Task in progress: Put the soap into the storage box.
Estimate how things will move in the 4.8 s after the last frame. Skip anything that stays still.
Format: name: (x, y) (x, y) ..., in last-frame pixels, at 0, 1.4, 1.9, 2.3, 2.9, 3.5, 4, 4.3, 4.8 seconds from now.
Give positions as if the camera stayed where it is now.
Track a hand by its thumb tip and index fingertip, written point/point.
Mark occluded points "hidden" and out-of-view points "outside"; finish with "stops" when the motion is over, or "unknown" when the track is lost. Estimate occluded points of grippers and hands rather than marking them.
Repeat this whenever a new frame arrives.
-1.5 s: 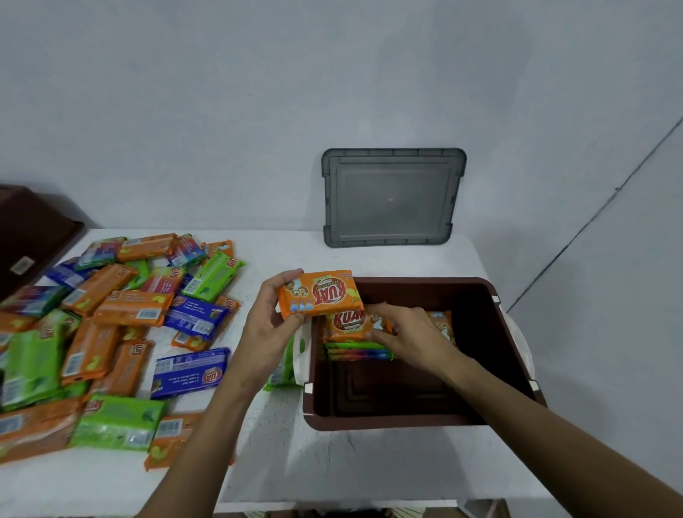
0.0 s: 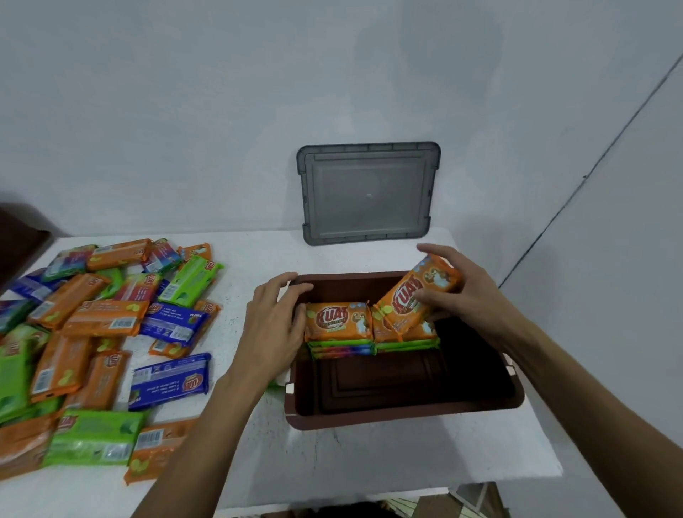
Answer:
orange wrapped soap bar: (416, 296) (398, 317) stops
green wrapped soap bar: (275, 382) (275, 382) (275, 382) (275, 382) (263, 365) (218, 336) (294, 289) (359, 300) (396, 299)
blue wrapped soap bar: (170, 381) (170, 381) (170, 381) (185, 377) (191, 376) (196, 356) (235, 295) (272, 276) (311, 282)
left hand: (299, 305)/(307, 285) (300, 304)/(304, 288) (223, 365)/(228, 337) (181, 396)/(180, 348) (187, 395)/(184, 343) (197, 382)/(186, 328) (239, 322)/(219, 267) (284, 302)/(252, 250) (318, 299)/(287, 255)
right hand: (415, 292)/(417, 248) (411, 323)/(415, 294) (293, 330)/(292, 293) (235, 378)/(219, 320) (257, 393)/(236, 337) (202, 354)/(222, 320) (293, 259)/(281, 264) (366, 268)/(367, 263) (408, 300)/(406, 293)

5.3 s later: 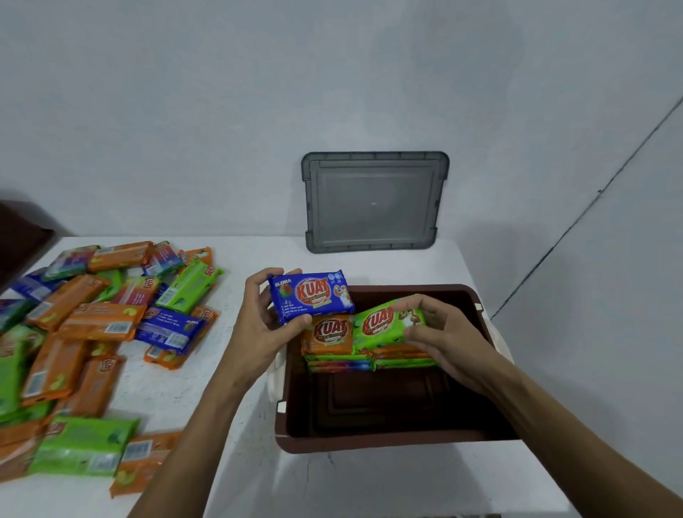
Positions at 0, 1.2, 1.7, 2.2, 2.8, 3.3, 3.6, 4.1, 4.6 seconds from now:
green wrapped soap bar: (388, 325) (337, 329) stops
blue wrapped soap bar: (312, 295) (310, 291) (322, 294) (410, 303) (405, 325) stops
green wrapped soap bar: (84, 445) (84, 445) (84, 445) (84, 445) (84, 445) (84, 445) (84, 445) (84, 445) (108, 440)
left hand: (307, 315)/(284, 271) (306, 310)/(282, 273) (313, 313)/(295, 271) (313, 304)/(314, 281) (303, 309)/(309, 294) (298, 309)/(303, 291) (289, 334)/(295, 303) (117, 433)/(139, 392) (103, 467)/(119, 401)
right hand: (401, 333)/(392, 314) (359, 306)/(359, 296) (348, 293)/(340, 270) (435, 303)/(425, 277) (424, 326)/(424, 296) (421, 332)/(423, 301) (407, 336)/(415, 295) (181, 411)/(186, 354) (133, 505)/(153, 430)

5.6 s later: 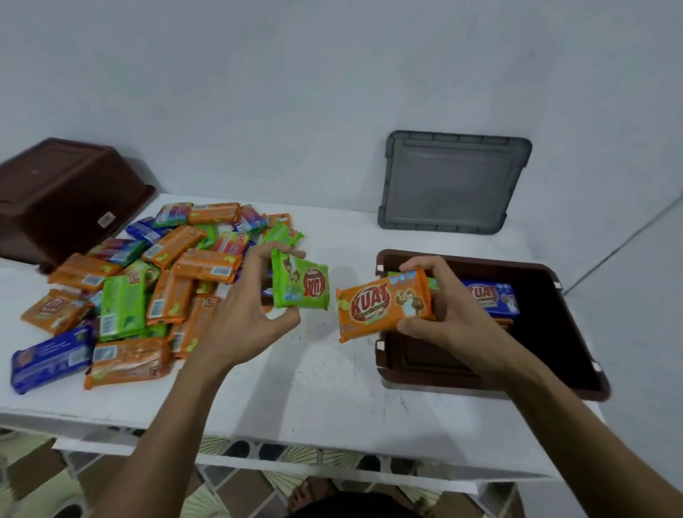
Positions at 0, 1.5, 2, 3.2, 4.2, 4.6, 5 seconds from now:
orange wrapped soap bar: (384, 304) (435, 349) (418, 349) stops
green wrapped soap bar: (300, 281) (389, 277) (390, 277) (460, 299) (494, 344) (479, 350) (477, 352)
left hand: (300, 308)/(295, 253) (388, 299)/(363, 259) (389, 300)/(366, 261) (426, 290)/(426, 248) (401, 298)/(408, 283) (395, 302)/(404, 287) (397, 303)/(403, 289)
right hand: (397, 328)/(401, 275) (457, 362)/(444, 335) (442, 359)/(424, 331) (464, 313)/(455, 293) (503, 346)/(496, 326) (495, 355)/(491, 340) (491, 358)/(485, 342)

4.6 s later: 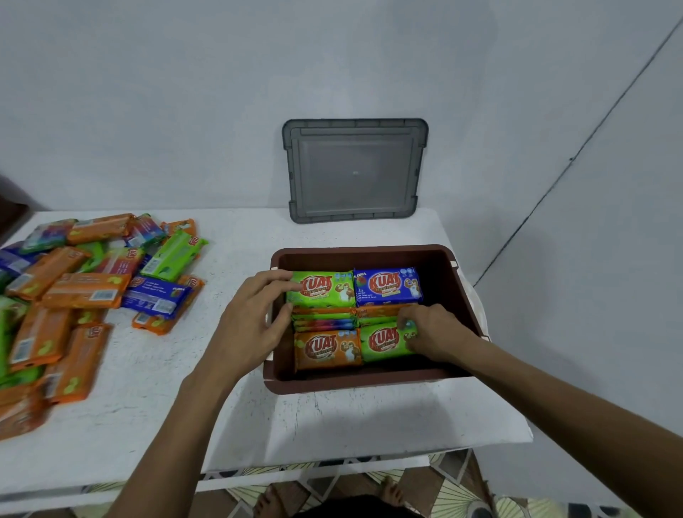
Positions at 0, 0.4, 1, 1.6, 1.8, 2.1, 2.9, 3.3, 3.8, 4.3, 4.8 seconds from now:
blue wrapped soap bar: (155, 297) (155, 297) (155, 297) (155, 297) (149, 294) (151, 296) (179, 265) (270, 255) (348, 291) (331, 338) (325, 341)
orange wrapped soap bar: (86, 290) (86, 290) (86, 290) (86, 290) (83, 291) (82, 292) (103, 246) (178, 239) (266, 255) (274, 262) (275, 262)
left hand: (288, 305)/(297, 288) (290, 306)/(297, 289) (254, 310)/(257, 286) (106, 309)/(108, 281) (101, 309)/(102, 269) (100, 304)/(101, 260) (135, 269)/(107, 221) (187, 258)/(153, 214) (266, 272)/(238, 238) (273, 277)/(243, 246) (275, 276)/(246, 243)
right hand: (404, 341)/(400, 325) (400, 344)/(396, 328) (315, 281)/(316, 269) (141, 299)/(160, 273) (138, 318)/(162, 286) (138, 321)/(162, 278) (194, 250)/(191, 236) (292, 250)/(284, 231) (372, 295)/(358, 264) (350, 339)/(334, 316) (342, 345)/(331, 320)

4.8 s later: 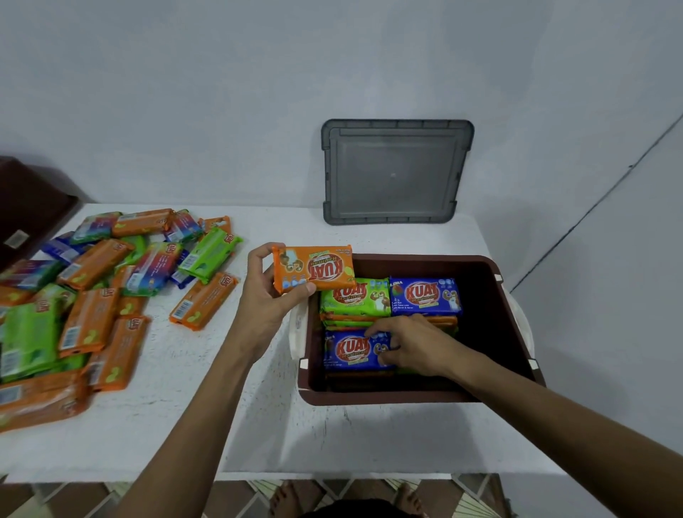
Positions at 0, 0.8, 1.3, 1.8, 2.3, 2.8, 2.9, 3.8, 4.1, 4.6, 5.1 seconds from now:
orange wrapped soap bar: (314, 268) (352, 279) (399, 295) (438, 328) (429, 345) (423, 349) stops
left hand: (313, 282)/(285, 247) (339, 283)/(329, 230) (326, 282)/(334, 263) (330, 295)/(336, 279) (333, 302)/(338, 285) (318, 302)/(326, 292) (318, 304)/(325, 292) (196, 323)/(204, 307) (101, 324)/(96, 309) (114, 313)/(85, 298) (117, 316)/(81, 291)
right hand: (376, 355)/(364, 328) (369, 281)/(363, 263) (402, 309)/(391, 270) (443, 325)/(438, 290) (437, 341)/(428, 327) (434, 347)/(433, 329) (432, 348)/(432, 330) (269, 276)/(273, 262) (195, 268)/(198, 248) (184, 277)/(178, 250) (195, 263)/(184, 244)

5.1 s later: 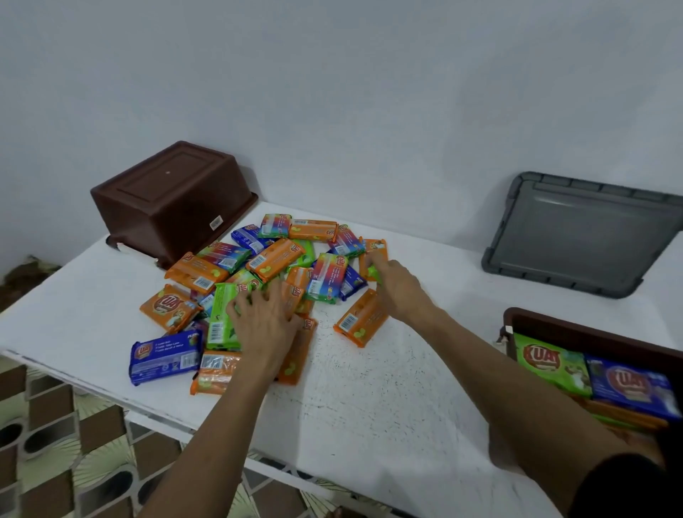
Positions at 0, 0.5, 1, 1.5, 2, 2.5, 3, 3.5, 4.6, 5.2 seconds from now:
green wrapped soap bar: (375, 272) (455, 283) (607, 355) (604, 430) (556, 423) stops
orange wrapped soap bar: (269, 304) (333, 283) (492, 298) (550, 337) (555, 338) (572, 343) (610, 361) (677, 431) (637, 447) (646, 461)
left hand: (299, 314)/(277, 284) (351, 299)/(331, 254) (482, 317)/(472, 265) (533, 350)/(520, 302) (539, 352)/(525, 302) (551, 359)/(541, 305) (588, 376)/(576, 316) (547, 365)/(546, 340) (527, 364)/(522, 345) (435, 366)/(436, 343)
right hand: (373, 283)/(366, 263) (462, 278)/(471, 264) (633, 371)/(624, 329) (628, 459)/(605, 398) (580, 446)/(558, 392) (591, 424)/(571, 394) (629, 376)/(610, 338) outside/(679, 395) (648, 454)/(638, 419) (534, 346)/(524, 326)

